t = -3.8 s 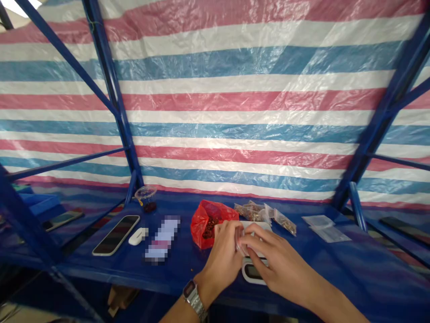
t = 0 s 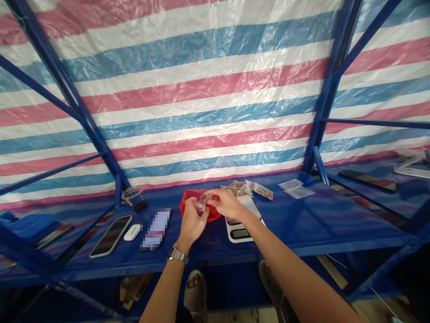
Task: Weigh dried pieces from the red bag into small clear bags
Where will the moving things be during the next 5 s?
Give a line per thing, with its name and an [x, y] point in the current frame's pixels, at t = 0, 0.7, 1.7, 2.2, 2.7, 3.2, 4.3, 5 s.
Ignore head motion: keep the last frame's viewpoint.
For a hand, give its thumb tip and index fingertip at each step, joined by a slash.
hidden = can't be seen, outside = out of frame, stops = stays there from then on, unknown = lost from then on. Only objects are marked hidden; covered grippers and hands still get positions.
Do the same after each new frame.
small clear zip bag: [199, 207] [200, 206] [203, 208] [201, 206] [203, 206] [196, 209] [181, 213] [185, 225]
small clear scoop cup: [205, 198] [208, 195] [204, 200] [202, 200] [204, 198] [197, 200] [201, 206] [197, 215]
left hand: [207, 208]/[198, 200] [207, 204]/[200, 203] [209, 207]/[201, 202] [208, 206]/[202, 198] [207, 206]/[204, 200] [205, 210]/[194, 202] [183, 216]/[177, 211] [186, 226]/[183, 222]
right hand: [209, 201]/[203, 197] [211, 198]/[205, 194] [210, 204]/[196, 201] [206, 206]/[195, 196] [212, 200]/[200, 197] [203, 204]/[193, 198] [210, 209]/[197, 205] [204, 217]/[192, 216]

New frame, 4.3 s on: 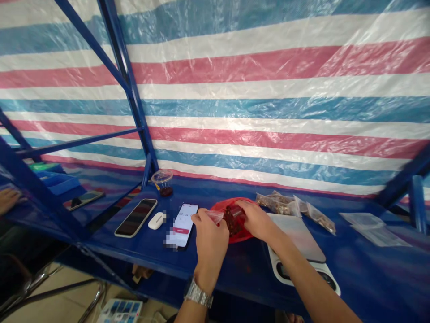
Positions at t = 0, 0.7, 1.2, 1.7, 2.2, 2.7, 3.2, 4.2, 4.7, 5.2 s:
small clear zip bag: [214, 217] [216, 233] [209, 222] [223, 224] [219, 222] [218, 224] [206, 218] [217, 220] stops
small clear scoop cup: [236, 214] [230, 225] [230, 220] [230, 214] [224, 211] [230, 217] [235, 218] [225, 207] [229, 222] [230, 210]
left hand: [216, 221]/[210, 213] [217, 234]/[215, 229] [220, 214]/[210, 217] [227, 218]/[224, 212] [222, 219]/[218, 212] [219, 223]/[217, 218] [215, 216]/[209, 212] [219, 217]/[218, 216] [215, 223]/[212, 219] [219, 218]/[217, 216]
right hand: [248, 221]/[231, 211] [241, 230]/[226, 224] [241, 225]/[229, 216] [243, 216]/[226, 208] [240, 212]/[221, 205] [239, 220]/[228, 210] [238, 218]/[228, 211] [237, 208]/[222, 201] [239, 225]/[224, 217] [238, 213]/[228, 204]

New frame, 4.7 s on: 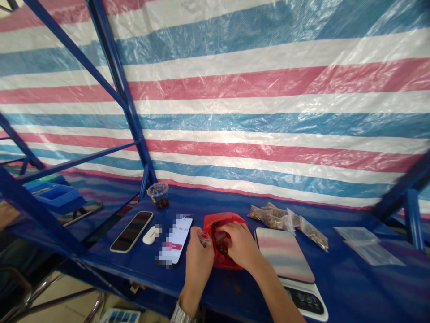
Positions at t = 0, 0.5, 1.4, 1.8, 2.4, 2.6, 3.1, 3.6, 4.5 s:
small clear zip bag: [204, 240] [206, 239] [205, 238] [211, 242] [230, 237] [237, 239] [277, 253] [286, 259] [286, 259]
small clear scoop cup: [221, 237] [222, 225] [226, 224] hidden hidden hidden [225, 228] stops
left hand: [207, 239]/[204, 235] [211, 235]/[208, 233] [210, 233]/[206, 234] [209, 238]/[206, 231] [232, 241]/[223, 217] [235, 238]/[237, 225] [255, 239]/[257, 229] [243, 254]/[251, 249] [267, 260]/[276, 258]
right hand: [231, 241]/[216, 232] [229, 230]/[219, 221] [235, 228]/[222, 220] [219, 243]/[217, 239] [235, 226]/[238, 218] [242, 223]/[245, 217] [279, 230]/[275, 221] [309, 236]/[298, 230] [294, 235]/[289, 230]

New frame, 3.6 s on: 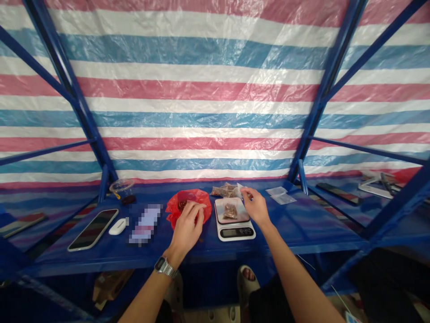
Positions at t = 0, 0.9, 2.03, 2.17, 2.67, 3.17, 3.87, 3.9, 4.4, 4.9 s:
small clear zip bag: [231, 211] [231, 211] [195, 212] [191, 212] [192, 213] [194, 208] [217, 203] [218, 202] [226, 203] [227, 209]
left hand: [201, 210]/[206, 207] [216, 209]/[222, 208] [201, 211]/[204, 214] stops
right hand: [244, 192]/[239, 192] [238, 197]/[237, 196] [194, 203]/[187, 197] [191, 204]/[185, 199] [192, 205]/[188, 201] [195, 202]/[192, 198] [220, 195]/[217, 197] [221, 195]/[219, 197] [233, 195]/[230, 197] [238, 199]/[237, 198]

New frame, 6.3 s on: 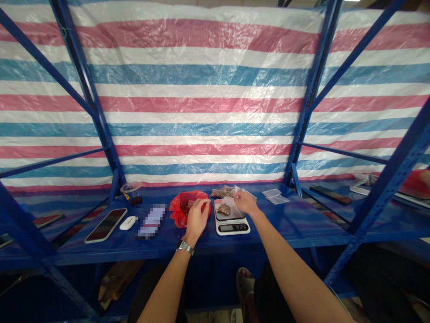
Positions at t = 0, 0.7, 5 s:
small clear zip bag: [225, 208] [225, 208] [180, 211]
left hand: [208, 203]/[212, 202] [214, 203]/[218, 202] [185, 215]/[182, 213]
right hand: [236, 199]/[232, 200] [236, 202]/[235, 205] [198, 207]/[193, 198]

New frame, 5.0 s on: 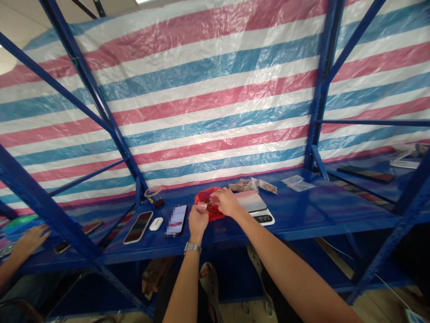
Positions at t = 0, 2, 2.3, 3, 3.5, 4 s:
small clear zip bag: [201, 208] [197, 201] [223, 192] [248, 201] stops
left hand: [205, 212]/[203, 210] [200, 200]/[194, 195] unknown
right hand: [217, 203]/[211, 195] [200, 199]/[199, 198] [228, 187]/[224, 186] [255, 184]/[252, 184] [254, 182]/[250, 182] [249, 182]/[246, 183]

